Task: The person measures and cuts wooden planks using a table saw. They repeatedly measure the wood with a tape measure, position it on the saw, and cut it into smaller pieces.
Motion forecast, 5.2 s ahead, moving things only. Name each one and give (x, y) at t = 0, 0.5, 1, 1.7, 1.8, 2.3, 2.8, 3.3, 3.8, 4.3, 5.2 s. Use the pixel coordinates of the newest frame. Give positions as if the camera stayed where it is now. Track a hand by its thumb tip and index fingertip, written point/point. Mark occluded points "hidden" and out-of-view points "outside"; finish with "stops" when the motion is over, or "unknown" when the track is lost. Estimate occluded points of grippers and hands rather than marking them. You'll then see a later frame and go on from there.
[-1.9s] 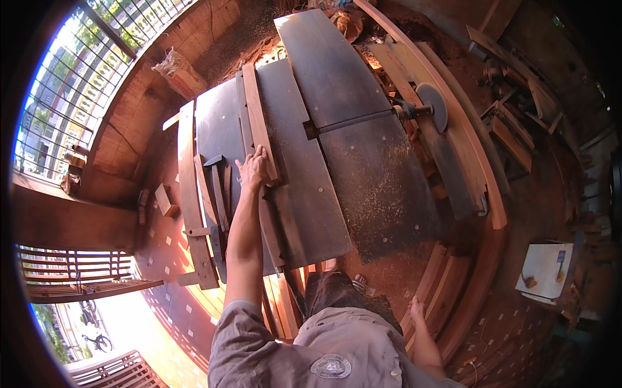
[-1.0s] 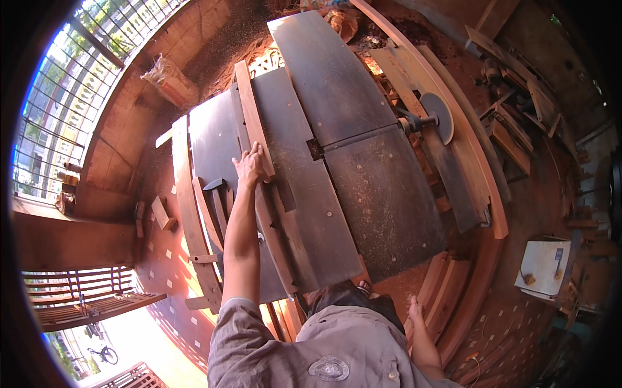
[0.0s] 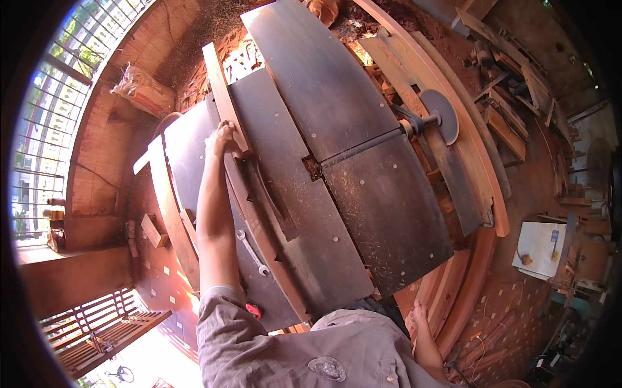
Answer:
short wooden plank: (224, 99) (218, 96) (223, 126) (423, 264) (424, 266) (417, 261) (415, 277) stops
steel ruler: hidden hidden hidden (271, 274) (271, 274) (263, 267) (431, 261) (425, 278) stops
left hand: (236, 151)/(235, 129) (228, 119)/(218, 122) (216, 165)/(221, 172) (332, 306)/(326, 299) (280, 292)/(276, 290) (268, 282)/(268, 280) (351, 302)/(352, 296) (398, 274)/(397, 270) (405, 271)/(403, 268) stops
right hand: (418, 298)/(411, 309) (413, 311)/(409, 319) (418, 310)/(421, 314) (413, 296)/(418, 278) (413, 297)/(421, 281) (405, 289)/(419, 279) (427, 288)/(433, 269) (436, 269)/(433, 265) stops

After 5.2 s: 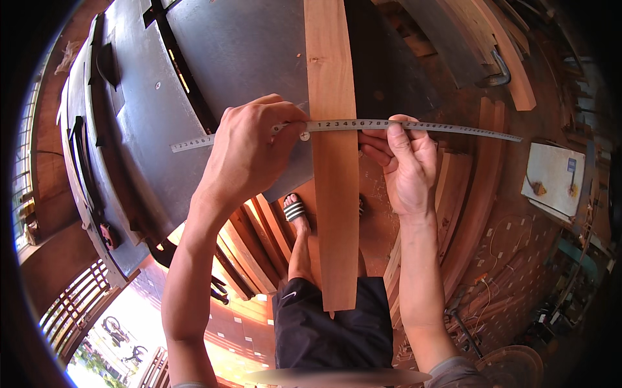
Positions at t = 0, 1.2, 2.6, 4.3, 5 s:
short wooden plank: (335, 144) (335, 144) (335, 144) (423, 121) (397, 109)
steel ruler: (348, 124) (337, 33) outside hidden hidden
left hand: (296, 124)/(299, 118) (293, 37)/(293, 36) (111, 128)/(114, 115) (367, 131)/(391, 84) (354, 137)/(377, 96)

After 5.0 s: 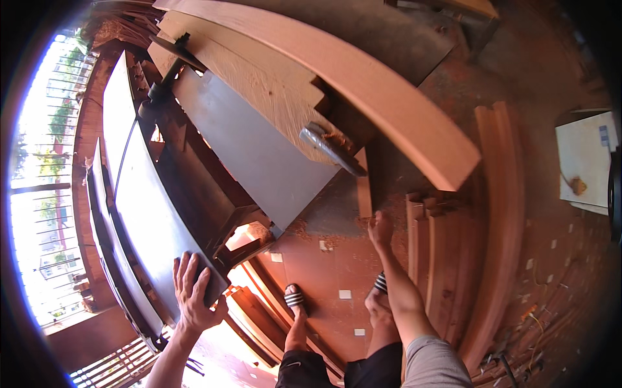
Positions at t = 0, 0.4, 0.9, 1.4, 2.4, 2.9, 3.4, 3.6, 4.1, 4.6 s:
long wooden plank: (335, 66) (335, 66) outside (359, 59) (122, 353) outside outside (232, 380) (221, 358) (214, 352)
left hand: (216, 294)/(208, 268) (233, 287)/(226, 256) (261, 280)/(237, 250) (307, 26)/(326, 65) unknown
right hand: (374, 219)/(378, 215) (448, 182)/(491, 149) (477, 144)/(483, 120) (531, 374)/(541, 338) unknown

